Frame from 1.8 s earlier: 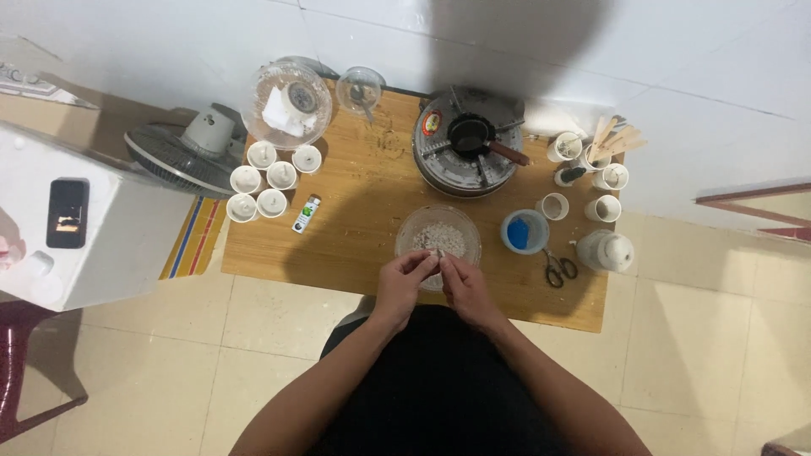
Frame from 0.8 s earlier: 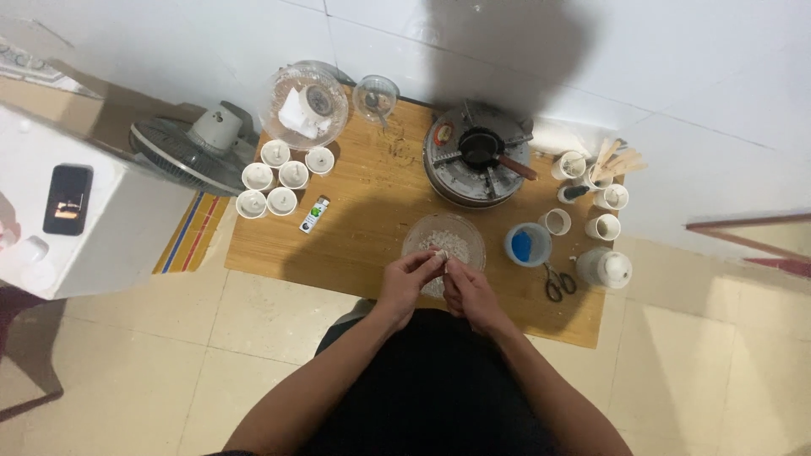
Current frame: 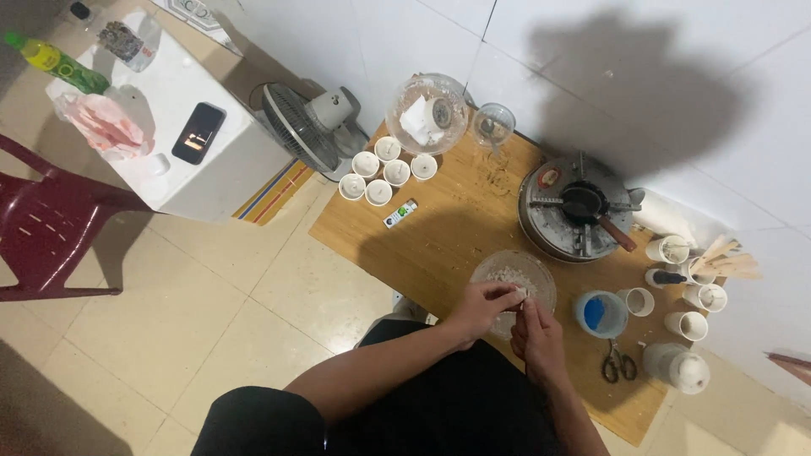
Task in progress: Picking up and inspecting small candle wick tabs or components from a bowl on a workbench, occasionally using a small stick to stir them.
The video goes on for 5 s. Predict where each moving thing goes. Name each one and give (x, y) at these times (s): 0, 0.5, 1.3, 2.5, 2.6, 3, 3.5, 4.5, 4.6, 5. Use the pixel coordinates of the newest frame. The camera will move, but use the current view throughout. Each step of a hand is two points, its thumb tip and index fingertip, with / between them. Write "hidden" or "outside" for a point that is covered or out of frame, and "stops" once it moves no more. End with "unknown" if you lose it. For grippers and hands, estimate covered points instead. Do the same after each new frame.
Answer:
left hand: (521, 296)/(524, 293) (523, 292)/(527, 290) (531, 282)/(526, 278) (531, 284)/(532, 280) (531, 284)/(529, 280) (529, 281)/(527, 277) (523, 284)/(528, 284) stops
right hand: (528, 301)/(511, 307) (530, 298)/(520, 313) (533, 285)/(527, 314) (535, 291)/(516, 304) (534, 291)/(516, 304) (536, 285)/(521, 314) (531, 291)/(509, 297) (529, 296)/(526, 318) (530, 296)/(523, 318) (530, 297)/(517, 313)

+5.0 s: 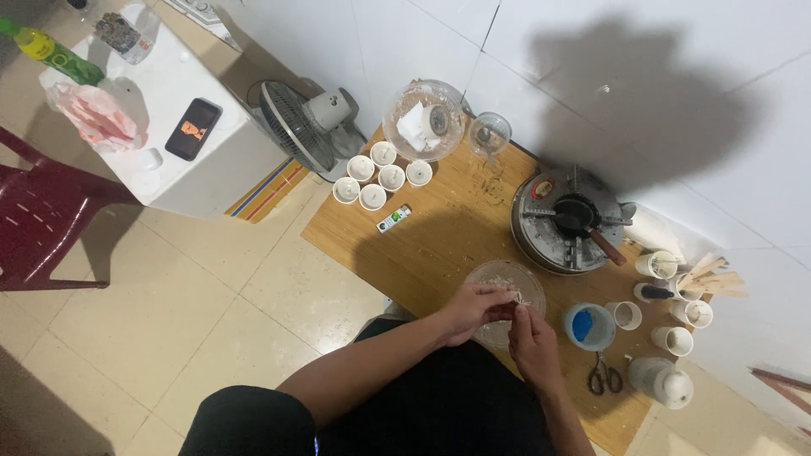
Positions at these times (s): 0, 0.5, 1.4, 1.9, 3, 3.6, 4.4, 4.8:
small white wax piece: (517, 298) (521, 297) (525, 297) (526, 297) (526, 298) (504, 290) stops
left hand: (512, 296)/(519, 300) (516, 296)/(521, 300) (518, 299)/(524, 297) (518, 299)/(524, 297) (522, 302)/(526, 299) (504, 289)/(507, 299) (504, 288)/(506, 283) (500, 288)/(504, 285)
right hand: (520, 308)/(507, 323) (521, 306)/(506, 290) (526, 305)/(508, 295) (526, 305)/(508, 310) (525, 309)/(513, 300) (526, 307)/(511, 302) (516, 323)/(515, 315) (526, 309)/(508, 313)

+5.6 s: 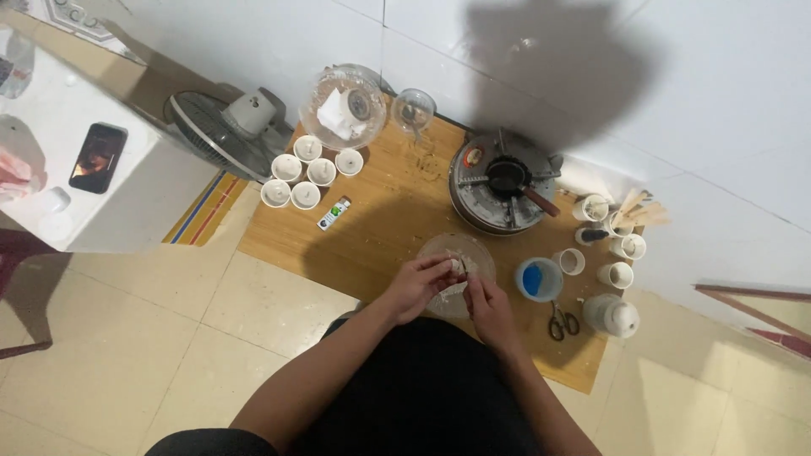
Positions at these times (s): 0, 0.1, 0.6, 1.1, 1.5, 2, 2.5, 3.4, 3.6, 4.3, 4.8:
right hand: (474, 273)/(457, 286) (474, 271)/(457, 288) (470, 269)/(455, 293) (466, 271)/(454, 276) (469, 276)/(465, 311) (469, 275)/(465, 298) (471, 273)/(463, 294) (462, 277)/(458, 257) stops

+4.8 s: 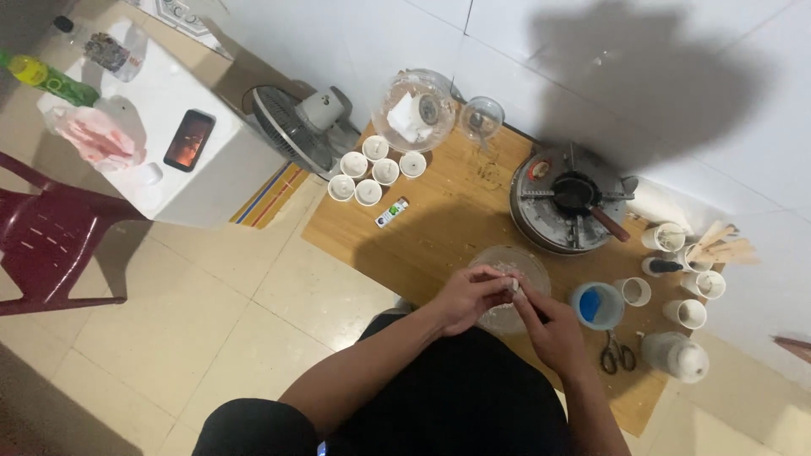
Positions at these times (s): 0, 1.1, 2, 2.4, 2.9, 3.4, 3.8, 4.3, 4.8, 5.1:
right hand: (517, 297)/(517, 269) (510, 290)/(511, 263) (512, 284)/(511, 260) (513, 286)/(510, 265) (519, 284)/(515, 262) (521, 285)/(517, 264) (520, 290)/(517, 267) (518, 289)/(516, 266) (518, 284)/(513, 268) (524, 281)/(512, 272)

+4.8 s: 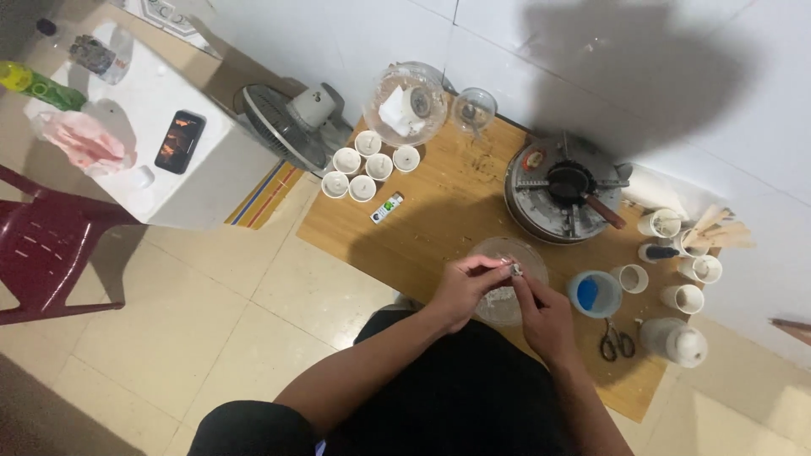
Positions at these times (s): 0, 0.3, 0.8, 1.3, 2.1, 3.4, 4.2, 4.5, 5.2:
thin metal craft knife: (526, 282) (527, 281) (527, 281) (529, 284) (526, 284) (527, 280) (542, 293) (551, 291) (642, 224)
small white wax piece: (516, 269) (518, 269) (518, 268) (518, 270) (517, 269) (501, 278) (500, 271) (500, 286) (590, 181)
left hand: (515, 269)/(510, 259) (514, 270)/(510, 260) (515, 266)/(511, 257) (517, 270)/(512, 263) (513, 271)/(509, 265) (497, 275)/(495, 270) (505, 276)/(508, 267) (504, 295)/(510, 289) (575, 198)/(583, 186)
right hand: (514, 276)/(509, 260) (520, 272)/(508, 263) (518, 275)/(507, 257) (520, 275)/(508, 263) (519, 275)/(507, 263) (527, 277)/(514, 295) (528, 308)/(530, 295) (544, 301)/(541, 287) (627, 213)/(622, 232)

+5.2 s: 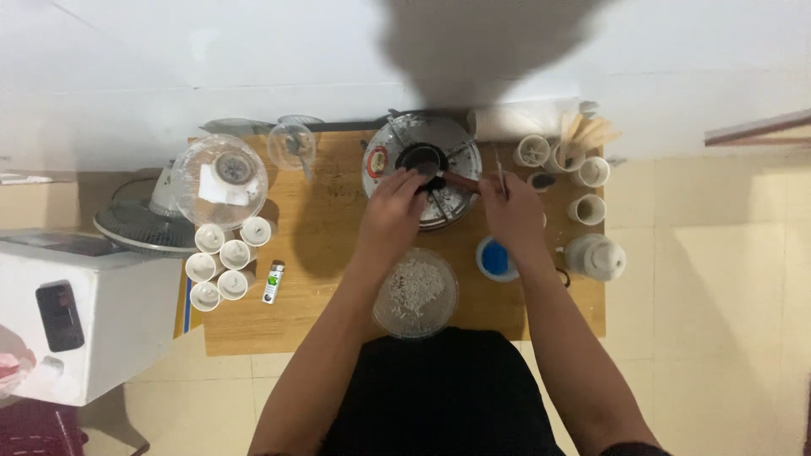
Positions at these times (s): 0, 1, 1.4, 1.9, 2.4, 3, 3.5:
small black pot with wooden handle: (423, 166) (451, 188) (459, 226) (433, 213) (429, 224) (420, 178) (427, 192)
thin metal craft knife: (502, 180) (539, 227) (547, 276) (516, 257) (511, 265) (492, 238) (500, 248)
small white wax piece: (427, 170) (440, 195) (446, 226) (421, 216) (417, 226) (405, 181) (412, 195)
left hand: (423, 195)/(424, 178) (414, 301)/(416, 298) (406, 309)/(405, 300) (422, 310)/(422, 295) (418, 319)/(421, 306) (381, 328)/(392, 322) (366, 319)/(361, 321)
right hand: (481, 179)/(491, 193) (517, 224)/(504, 233) (525, 277)/(511, 270) (500, 256)/(486, 255) (496, 270)/(479, 263) (473, 225)/(454, 215) (484, 246)/(471, 240)

